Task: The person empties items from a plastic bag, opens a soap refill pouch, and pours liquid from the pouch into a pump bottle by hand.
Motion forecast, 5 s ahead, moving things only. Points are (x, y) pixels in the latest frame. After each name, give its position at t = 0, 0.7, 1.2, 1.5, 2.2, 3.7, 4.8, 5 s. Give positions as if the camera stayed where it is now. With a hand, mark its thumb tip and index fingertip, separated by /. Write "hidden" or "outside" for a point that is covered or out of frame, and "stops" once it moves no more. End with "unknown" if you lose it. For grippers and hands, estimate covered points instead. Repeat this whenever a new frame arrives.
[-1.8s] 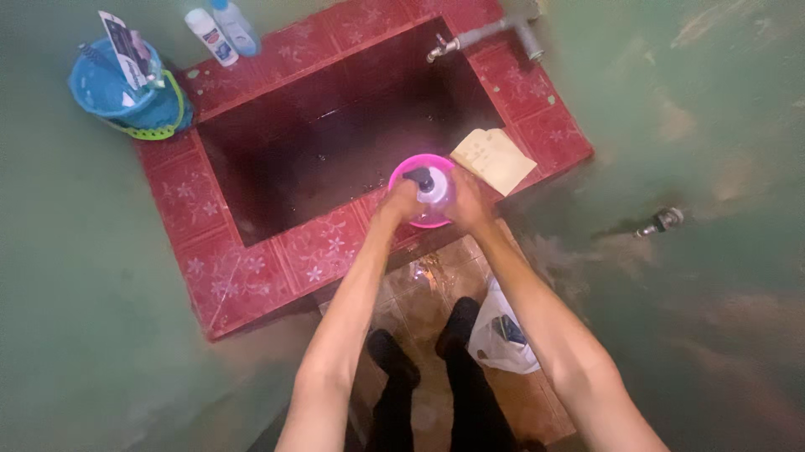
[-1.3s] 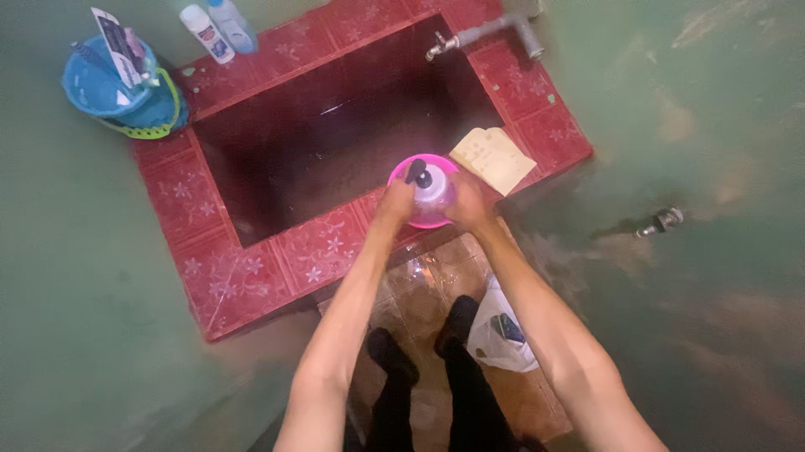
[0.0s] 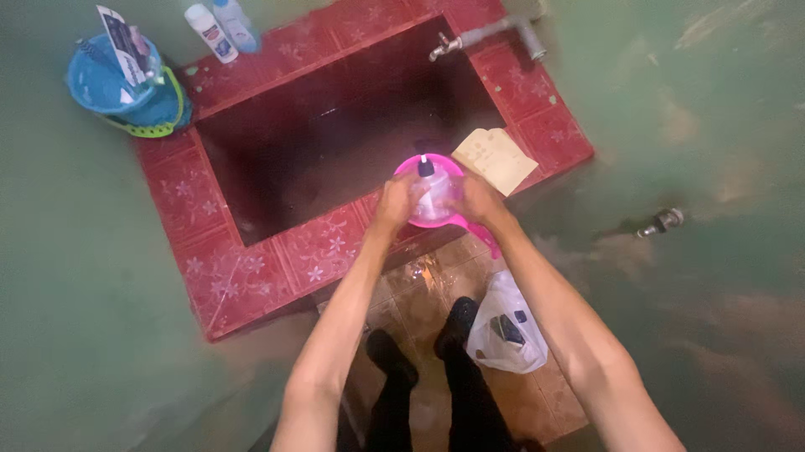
left hand: (428, 189)/(425, 176) (422, 179)/(430, 174) (440, 201)/(424, 176) (431, 186)/(420, 180) (426, 205)/(421, 193) (444, 201)/(425, 177) (443, 200)/(424, 170) (437, 194)/(426, 166)
right hand: (441, 207)/(446, 182) (440, 199)/(449, 174) (452, 186)/(454, 182) (444, 193)/(445, 187) (436, 210)/(448, 185) (437, 222)/(448, 171) (438, 215)/(451, 195) (435, 210)/(450, 191)

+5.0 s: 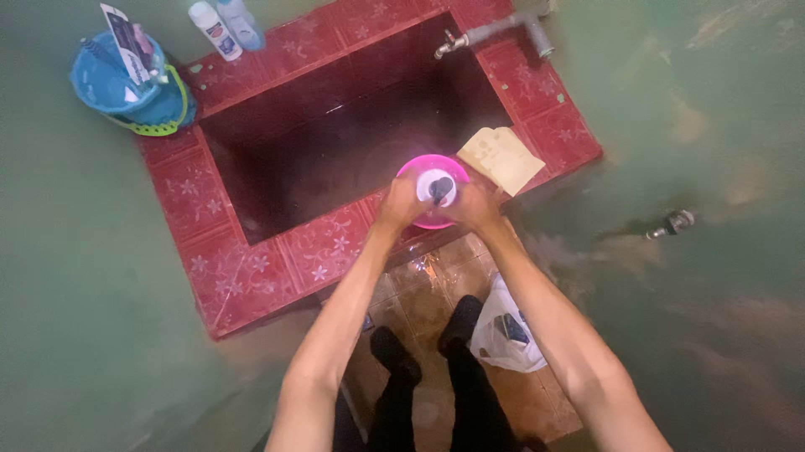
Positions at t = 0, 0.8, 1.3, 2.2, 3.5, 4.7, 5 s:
white pump bottle with black pump: (435, 191) (434, 195) (432, 192) (434, 190) (422, 186) (380, 219) (312, 271)
left hand: (436, 195)/(425, 168) (418, 193)/(422, 172) (423, 197)/(415, 172) (416, 200)/(418, 175) (437, 208)/(409, 162) (399, 236)/(370, 202) (403, 243)/(366, 217)
right hand: (434, 211)/(448, 192) (431, 219)/(446, 180) (444, 212)/(455, 187) (429, 188)/(438, 166) (447, 187)/(443, 173) (452, 199)/(452, 203) (451, 197)/(451, 202)

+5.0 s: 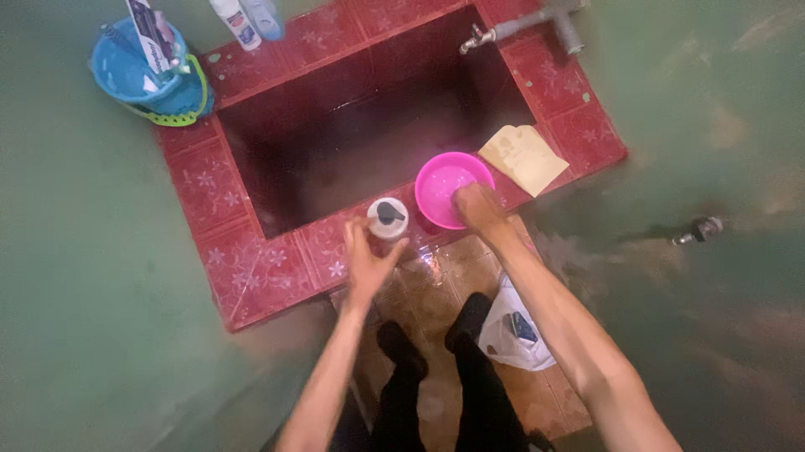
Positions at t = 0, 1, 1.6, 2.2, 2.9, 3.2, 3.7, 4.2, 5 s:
pink plastic water dipper: (454, 191) (469, 190) (517, 159) (509, 172) (501, 186) stops
pale yellow cloth: (523, 158) (523, 158) (465, 182) (451, 195) (420, 281) (396, 295) (388, 313) (362, 319) (355, 309)
left hand: (407, 245)/(371, 217) (446, 208)/(429, 195) (465, 222)/(468, 205) (420, 207)/(424, 203) (405, 239)/(411, 241) (404, 258)/(391, 249) (375, 276)/(375, 267) (385, 276)/(384, 263) (379, 279)/(383, 268)
right hand: (457, 198)/(457, 203) (500, 191)/(503, 187) (547, 171)/(549, 171) (535, 179)/(541, 180) (432, 249)/(429, 217) (410, 256)/(407, 249) (426, 250)/(426, 244) (398, 274)/(401, 265) (394, 274)/(394, 263)

